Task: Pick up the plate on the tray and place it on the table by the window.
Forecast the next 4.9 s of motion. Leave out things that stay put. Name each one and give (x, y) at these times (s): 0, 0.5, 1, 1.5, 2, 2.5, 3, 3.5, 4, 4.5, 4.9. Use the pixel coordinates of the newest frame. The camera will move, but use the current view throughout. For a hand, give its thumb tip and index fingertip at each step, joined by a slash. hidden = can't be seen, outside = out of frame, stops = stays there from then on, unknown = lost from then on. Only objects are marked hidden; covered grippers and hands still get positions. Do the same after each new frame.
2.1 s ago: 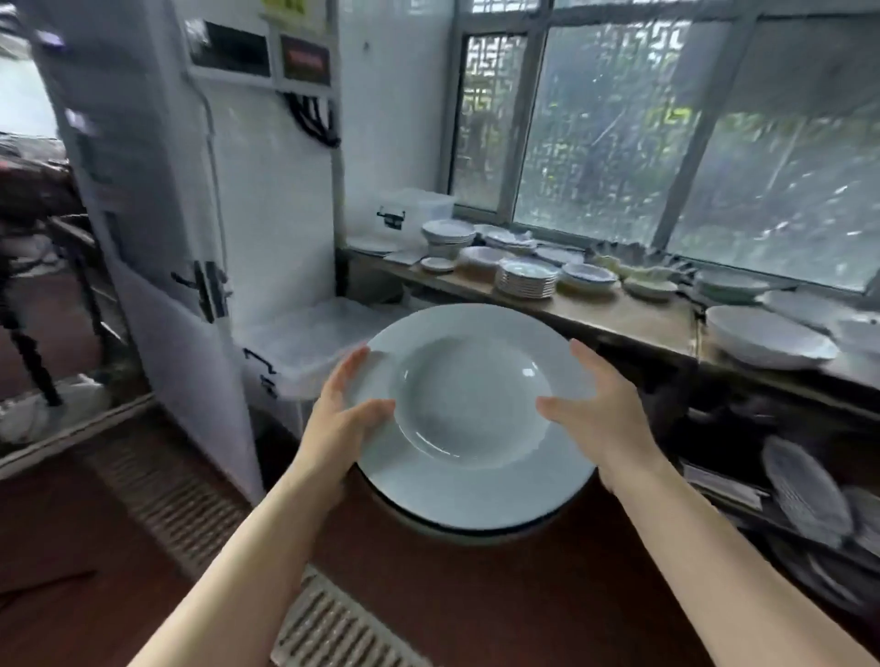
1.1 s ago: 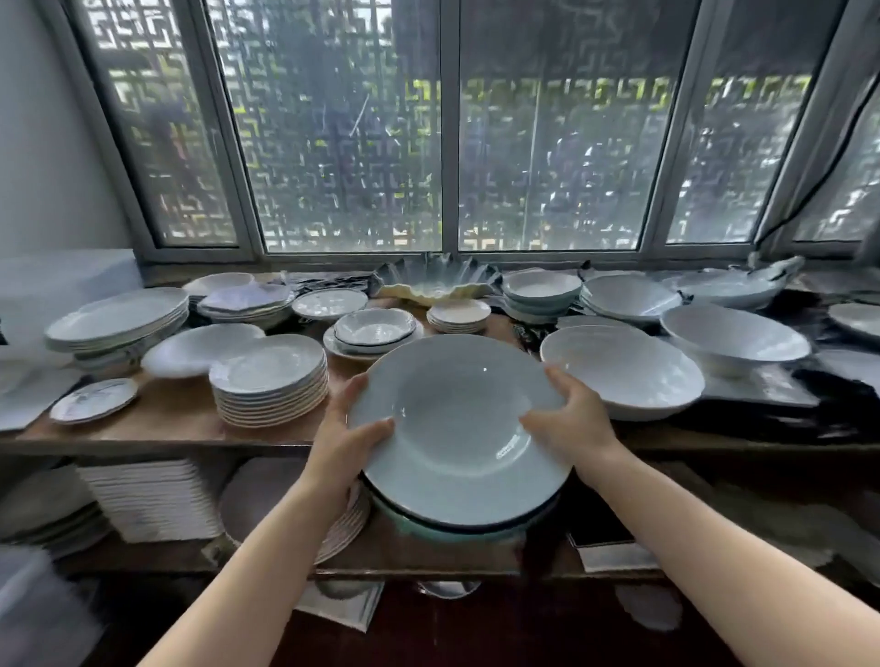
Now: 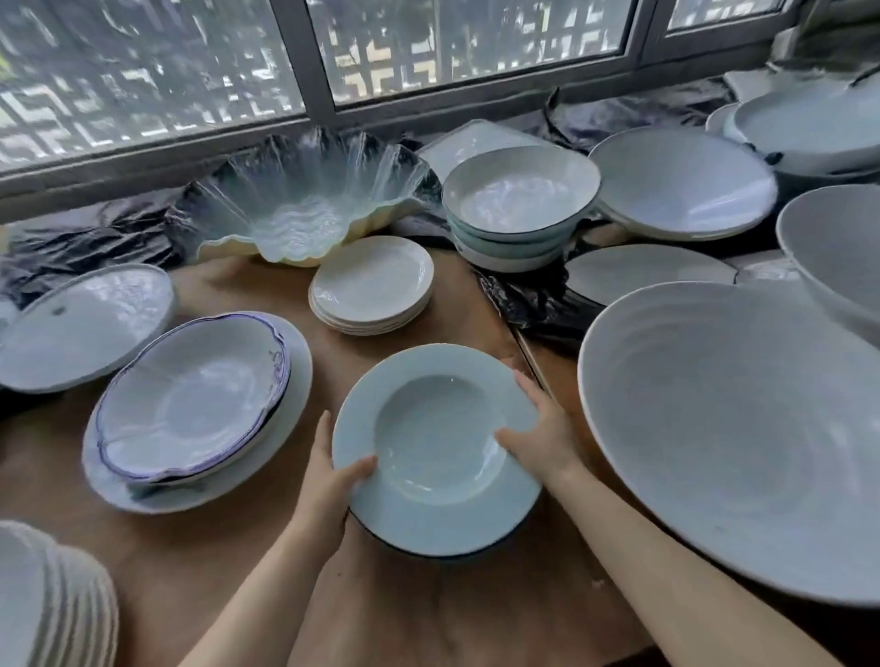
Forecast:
stack of pale blue wide-rimmed plates: (439, 448) (442, 414) (443, 396) (444, 396) hidden hidden hidden hidden hidden hidden hidden
left hand: (382, 463)/(333, 409) (365, 409)/(346, 394) (358, 389)/(328, 376) (271, 449)/(261, 409) unknown
right hand: (501, 433)/(507, 375) (498, 404)/(516, 352) (495, 392)/(516, 345) (386, 411)/(378, 374) unknown

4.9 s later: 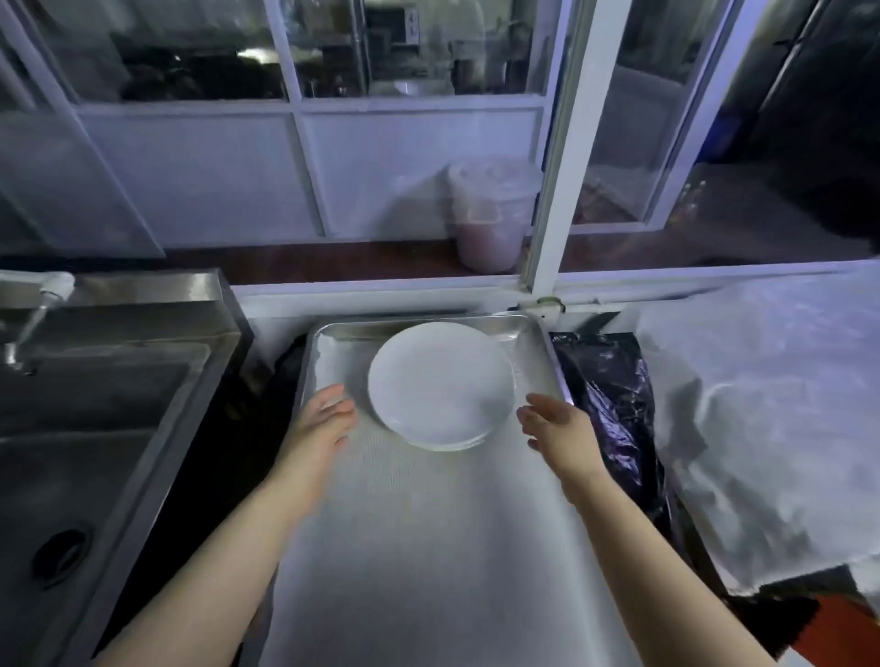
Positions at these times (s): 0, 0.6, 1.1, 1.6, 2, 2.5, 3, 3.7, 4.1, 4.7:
stack of small white plates: (440, 382) (438, 388) (439, 391) (433, 386) (419, 386) (296, 438) hidden hidden hidden hidden
left hand: (351, 414)/(348, 387) (387, 379)/(386, 370) (384, 382)/(381, 376) (376, 386)/(378, 379) (357, 384)/(363, 375) (226, 465)/(190, 408) unknown
right hand: (517, 412)/(525, 398) (480, 372)/(491, 356) (487, 377)/(495, 357) (481, 370)/(486, 346) (470, 367)/(471, 338) (370, 405)/(344, 351) unknown

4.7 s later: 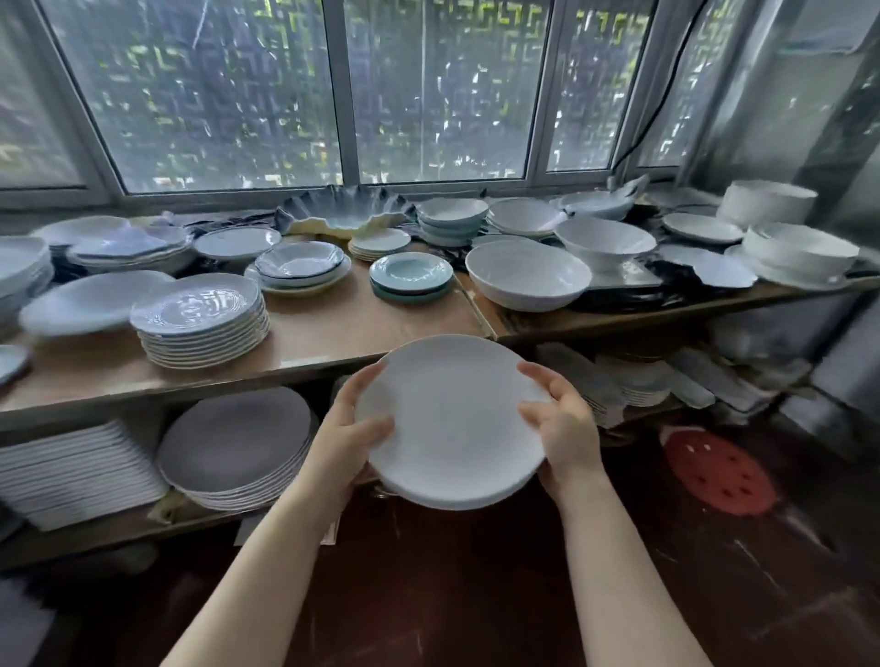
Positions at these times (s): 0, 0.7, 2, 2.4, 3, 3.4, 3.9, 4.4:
stack of small white plates: (452, 418) (338, 318) (338, 305) (337, 283) hidden hidden hidden hidden
left hand: (393, 429)/(388, 366) (307, 334)/(293, 309) (311, 316)/(304, 295) (370, 275)/(375, 257) (684, 403)/(709, 390) outside unknown
right hand: (520, 409)/(516, 367) (372, 318)/(364, 294) (382, 309)/(385, 300) (441, 302)/(439, 290) (833, 569)/(840, 545) outside unknown

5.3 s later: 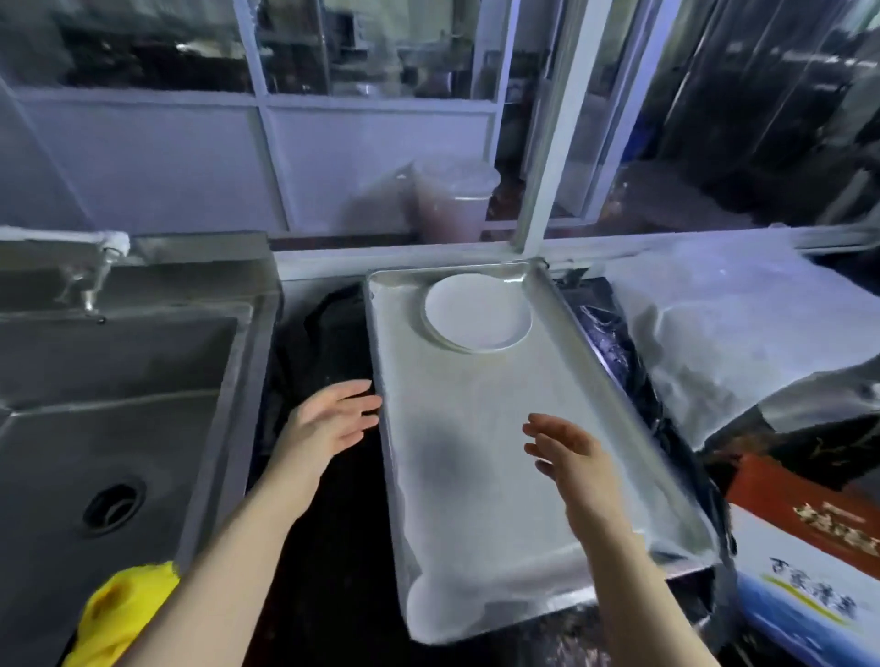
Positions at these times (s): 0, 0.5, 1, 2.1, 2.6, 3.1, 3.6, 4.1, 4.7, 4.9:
white round plate: (477, 311) (477, 311) (477, 320) (497, 426) outside hidden hidden hidden hidden hidden
left hand: (358, 413)/(372, 384) (427, 328)/(413, 309) (440, 312)/(414, 298) (430, 422)/(441, 376) outside unknown
right hand: (539, 442)/(528, 421) (527, 328)/(526, 333) (508, 319)/(521, 322) (555, 424)/(559, 380) unknown

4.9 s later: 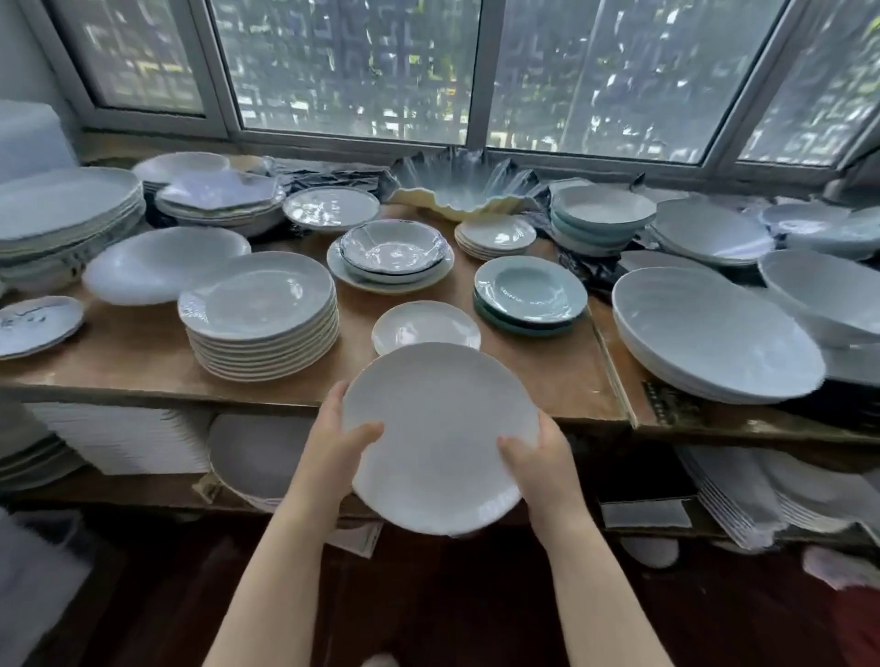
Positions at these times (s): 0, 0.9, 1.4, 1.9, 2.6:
white round plate: (440, 437) (431, 332) stops
left hand: (388, 422)/(365, 373) (405, 323)/(394, 320) (391, 338)/(377, 331) (397, 327)/(391, 323) (373, 310)/(394, 315)
right hand: (501, 441)/(499, 408) (468, 329)/(468, 319) (466, 330)/(465, 318) (467, 331)/(460, 316) (464, 332)/(461, 324)

